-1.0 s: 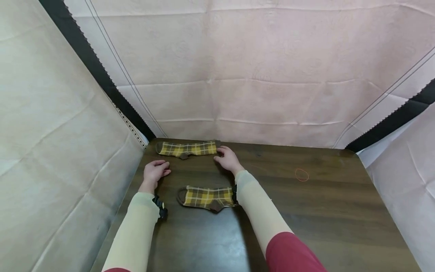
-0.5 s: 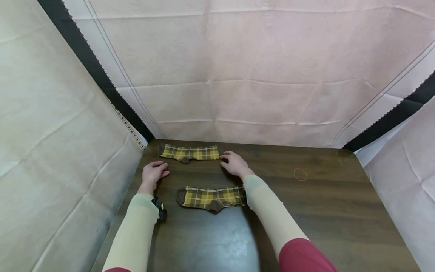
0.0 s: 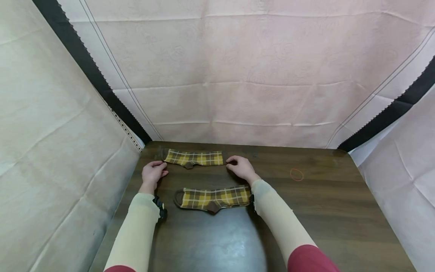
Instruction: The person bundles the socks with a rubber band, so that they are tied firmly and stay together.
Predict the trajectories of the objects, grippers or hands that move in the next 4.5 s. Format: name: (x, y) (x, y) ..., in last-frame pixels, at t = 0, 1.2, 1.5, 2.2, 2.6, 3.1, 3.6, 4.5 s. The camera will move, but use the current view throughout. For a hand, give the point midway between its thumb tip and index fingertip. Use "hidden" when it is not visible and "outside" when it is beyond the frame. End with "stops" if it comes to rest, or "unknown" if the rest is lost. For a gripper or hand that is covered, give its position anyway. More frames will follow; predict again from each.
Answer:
yellow and brown plaid sock: (195, 159) (211, 168) (213, 168) (212, 169) (213, 168) (213, 175) (217, 190) (217, 195)
left hand: (162, 162) (171, 162) (181, 162) (179, 162) (176, 159) (173, 167) (174, 183) (176, 192)
right hand: (225, 163) (245, 172) (243, 171) (244, 168) (247, 165) (250, 171) (257, 184) (255, 193)

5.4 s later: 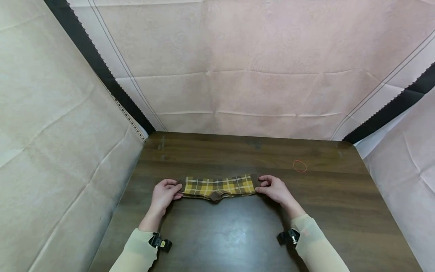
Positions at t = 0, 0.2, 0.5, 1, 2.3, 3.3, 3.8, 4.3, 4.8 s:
orange rubber band: (299, 166) (299, 166) (299, 166) (299, 166) (300, 166) (271, 181) (265, 184) (262, 186) (259, 185)
left hand: (178, 184) (178, 182) (176, 179) (172, 182) (227, 181) (244, 186) stops
right hand: (256, 184) (255, 184) (255, 185) (257, 182) (298, 173) (274, 174) (265, 180) (260, 182) (257, 180)

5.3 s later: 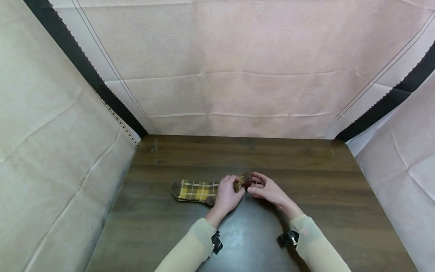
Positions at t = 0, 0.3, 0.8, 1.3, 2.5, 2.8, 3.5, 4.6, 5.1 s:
orange rubber band: (251, 182) (249, 179) (243, 180) (240, 182) (237, 190) hidden hidden (240, 183) (238, 184)
left hand: (241, 185) (243, 187) (242, 189) (242, 185) (233, 177) stops
right hand: (249, 180) (242, 178) (236, 182) (238, 184) (243, 199) (237, 185) (234, 190) (243, 182) (240, 179)

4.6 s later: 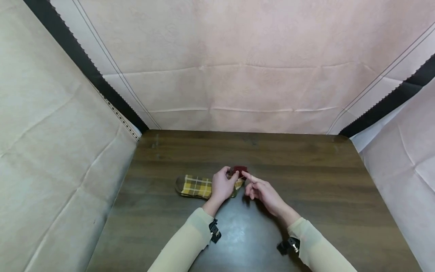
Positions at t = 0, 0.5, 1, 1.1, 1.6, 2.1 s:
left hand: (235, 172) (237, 172) (242, 179) (242, 180) (244, 184) (244, 185)

